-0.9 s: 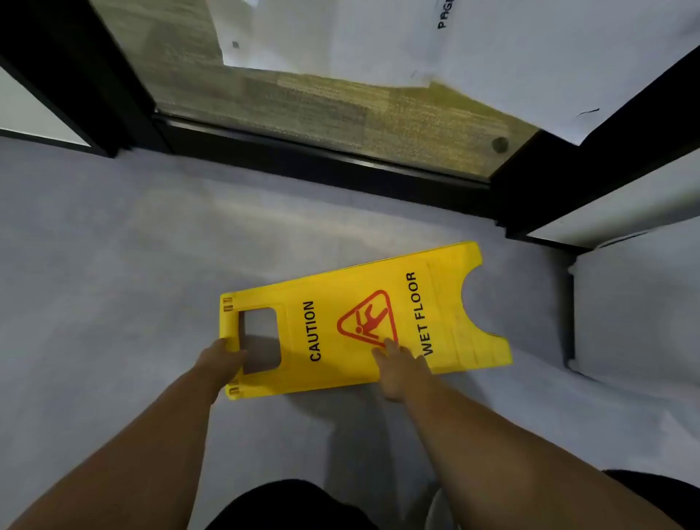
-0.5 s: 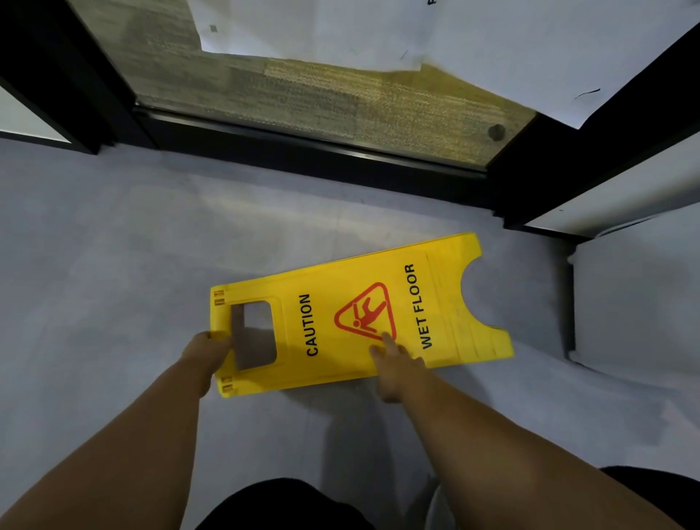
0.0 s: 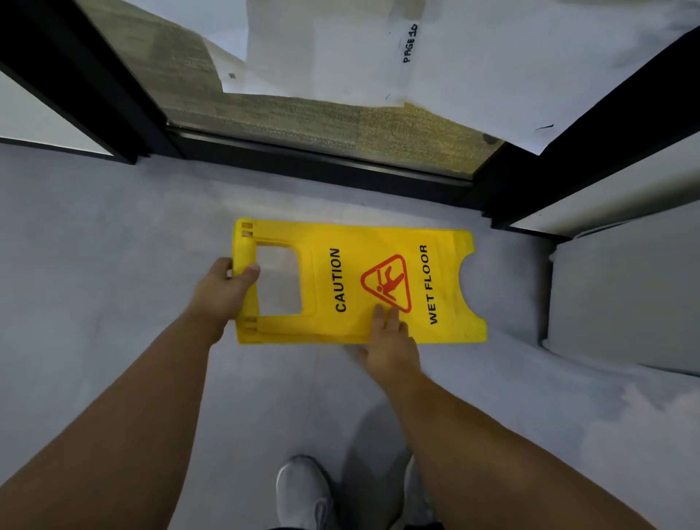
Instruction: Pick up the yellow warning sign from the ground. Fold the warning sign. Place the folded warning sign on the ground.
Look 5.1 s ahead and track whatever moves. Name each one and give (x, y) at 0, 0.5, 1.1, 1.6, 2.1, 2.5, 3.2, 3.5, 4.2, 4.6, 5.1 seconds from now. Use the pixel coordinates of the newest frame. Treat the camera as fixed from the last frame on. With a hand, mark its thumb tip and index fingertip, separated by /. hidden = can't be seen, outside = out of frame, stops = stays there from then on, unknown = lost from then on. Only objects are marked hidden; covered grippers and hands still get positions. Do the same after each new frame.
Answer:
yellow wet floor warning sign: (377, 283) (397, 275) (417, 339) (439, 388) (468, 463) outside outside outside outside outside outside
left hand: (260, 261)/(248, 265) (268, 200)/(273, 182) (362, 316)/(302, 290) (304, 394)/(310, 378) (336, 466)/(327, 456) outside outside outside outside outside outside
right hand: (357, 344)/(381, 304) (410, 342)/(418, 297) (476, 383)/(482, 364) (553, 425)/(527, 426) (608, 431)/(585, 440) outside outside outside outside outside outside

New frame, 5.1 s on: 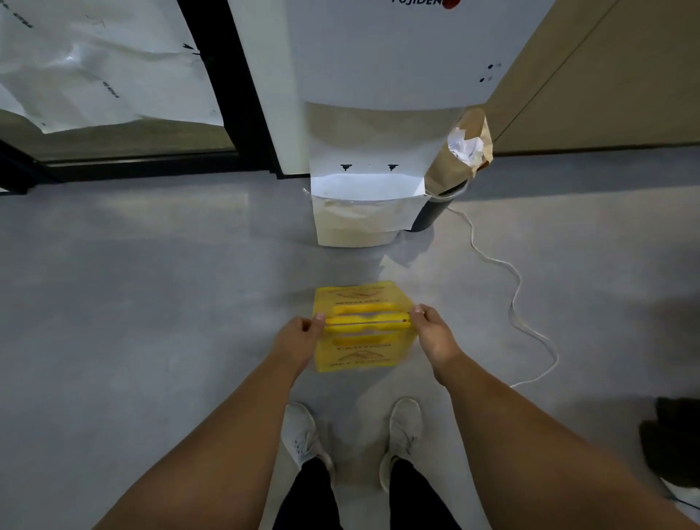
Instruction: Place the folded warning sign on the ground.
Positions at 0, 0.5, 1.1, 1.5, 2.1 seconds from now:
yellow wet floor warning sign: (362, 326) (371, 321) (371, 311) stops
left hand: (320, 311)/(316, 328) (333, 308)/(328, 314) (334, 297)/(331, 311) stops
right hand: (414, 305)/(413, 308) (422, 301)/(428, 299) (414, 297)/(426, 289) stops

